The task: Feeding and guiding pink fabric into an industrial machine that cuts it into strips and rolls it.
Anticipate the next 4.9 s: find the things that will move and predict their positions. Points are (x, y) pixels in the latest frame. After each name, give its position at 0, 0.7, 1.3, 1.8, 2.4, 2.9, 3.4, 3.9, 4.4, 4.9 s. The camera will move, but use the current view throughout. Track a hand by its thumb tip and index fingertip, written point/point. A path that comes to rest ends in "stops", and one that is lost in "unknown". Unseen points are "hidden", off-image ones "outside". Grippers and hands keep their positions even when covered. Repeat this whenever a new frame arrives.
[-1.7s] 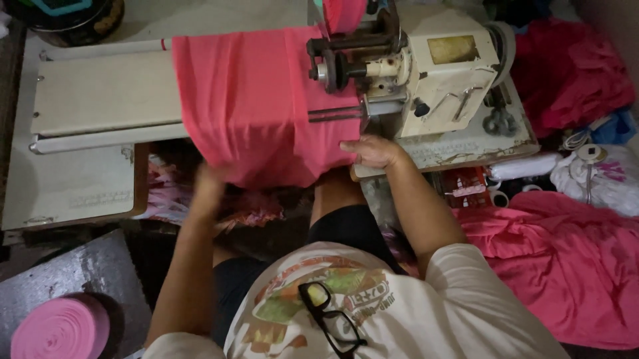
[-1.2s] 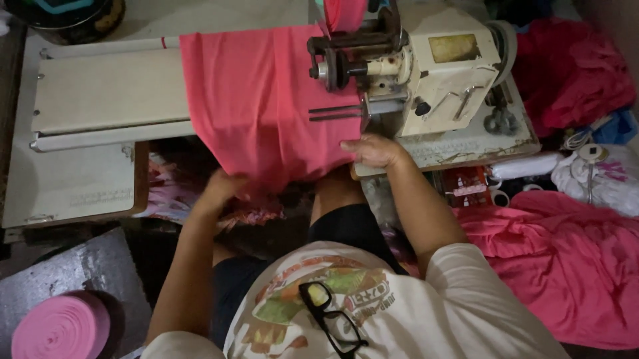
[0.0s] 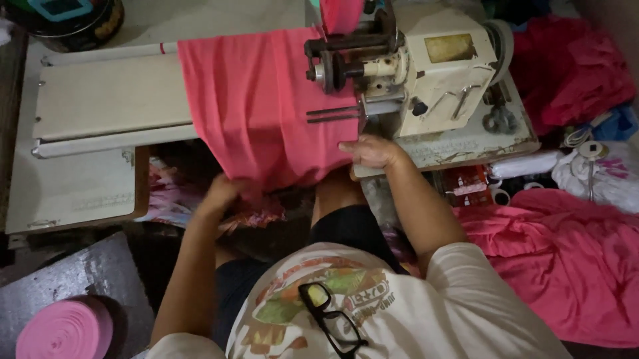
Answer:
left hand: (243, 180)/(242, 174) (243, 169)/(245, 161) (231, 163)/(234, 155) (246, 174)/(240, 163) (235, 167)/(235, 158) (210, 153)/(211, 137) (240, 168)/(238, 160) (256, 178)/(251, 173) (251, 176)/(254, 174) (245, 170)/(247, 163)

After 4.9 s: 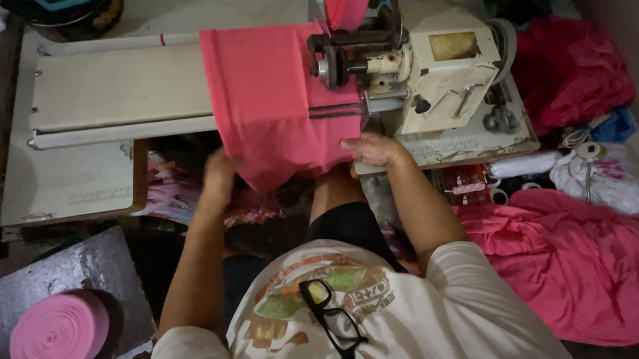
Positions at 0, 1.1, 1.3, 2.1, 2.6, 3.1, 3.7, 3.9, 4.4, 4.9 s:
left hand: (244, 166)/(247, 159) (253, 175)/(251, 170) (232, 154)/(231, 147) (250, 158)/(248, 151) (246, 162)/(245, 152) (259, 172)/(257, 168) (244, 151)/(245, 143) (268, 174)/(264, 175) (258, 164)/(260, 167) (239, 150)/(241, 140)

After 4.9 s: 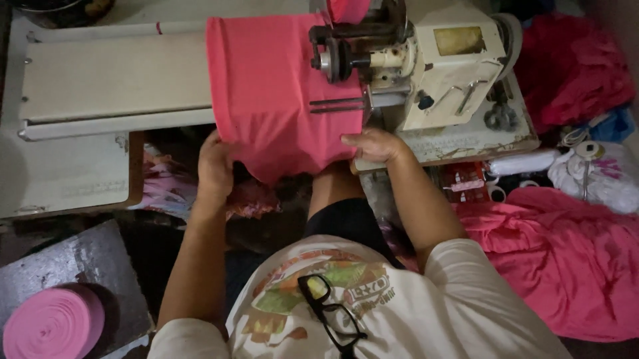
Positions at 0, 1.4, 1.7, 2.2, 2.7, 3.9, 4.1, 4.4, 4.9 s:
pink fabric tube: (286, 98) (290, 96) (292, 98) (293, 97) (291, 97) (299, 95) stops
left hand: (237, 144)/(239, 134) (265, 165)/(267, 162) (265, 164)/(263, 157) (254, 158)/(260, 146) (253, 154)/(258, 142) (265, 145)/(266, 139) (268, 158)/(270, 155) (267, 159)/(268, 153) (262, 158)/(265, 148)

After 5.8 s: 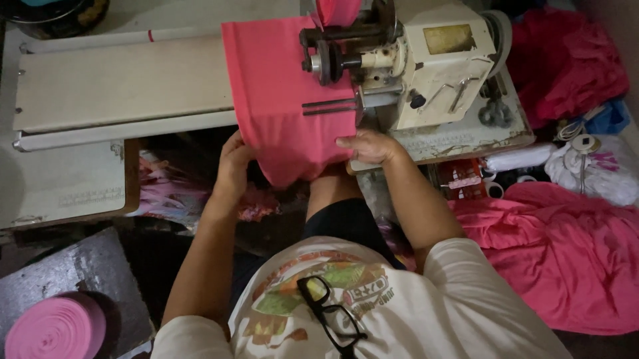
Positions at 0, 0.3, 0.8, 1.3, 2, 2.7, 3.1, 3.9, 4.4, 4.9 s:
pink fabric tube: (293, 101) (293, 97) (294, 101) (298, 101) (299, 100) (301, 99) (301, 101) (304, 101) stops
left hand: (260, 152)/(264, 139) (259, 150)/(263, 136) (262, 152)/(268, 137) (270, 151)/(274, 142) (278, 152)/(281, 143) (277, 144)/(279, 134) (281, 146)/(283, 134) (285, 152)/(289, 140) (287, 150)/(289, 133) (287, 149)/(292, 139)
right hand: (338, 143)/(323, 139) (336, 142)/(321, 137) (338, 143)/(322, 136) (336, 142)/(322, 141) (334, 143)/(321, 144) (332, 144)/(321, 142) (333, 143)/(322, 139) (336, 145)/(326, 147) stops

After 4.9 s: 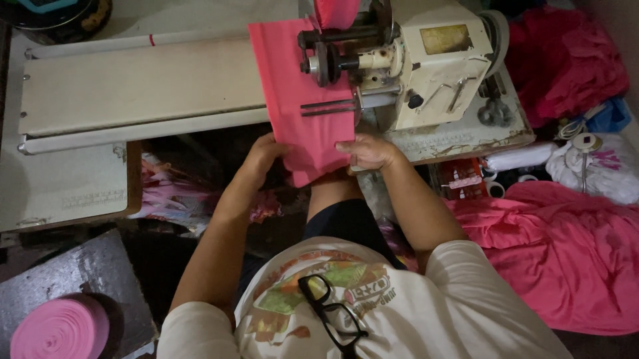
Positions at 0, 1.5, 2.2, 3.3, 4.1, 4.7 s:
left hand: (289, 150)/(293, 140) (295, 149)/(298, 139) (293, 143)/(298, 133) (301, 142)/(305, 131) stops

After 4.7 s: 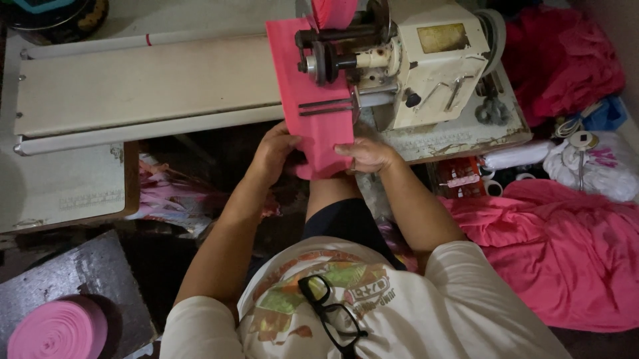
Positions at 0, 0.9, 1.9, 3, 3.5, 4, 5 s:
left hand: (303, 140)/(308, 131) (306, 138)/(309, 127) (307, 139)/(312, 126) (306, 137)/(314, 122) (308, 138)/(319, 120) (307, 137)/(318, 118) (313, 138)/(318, 131)

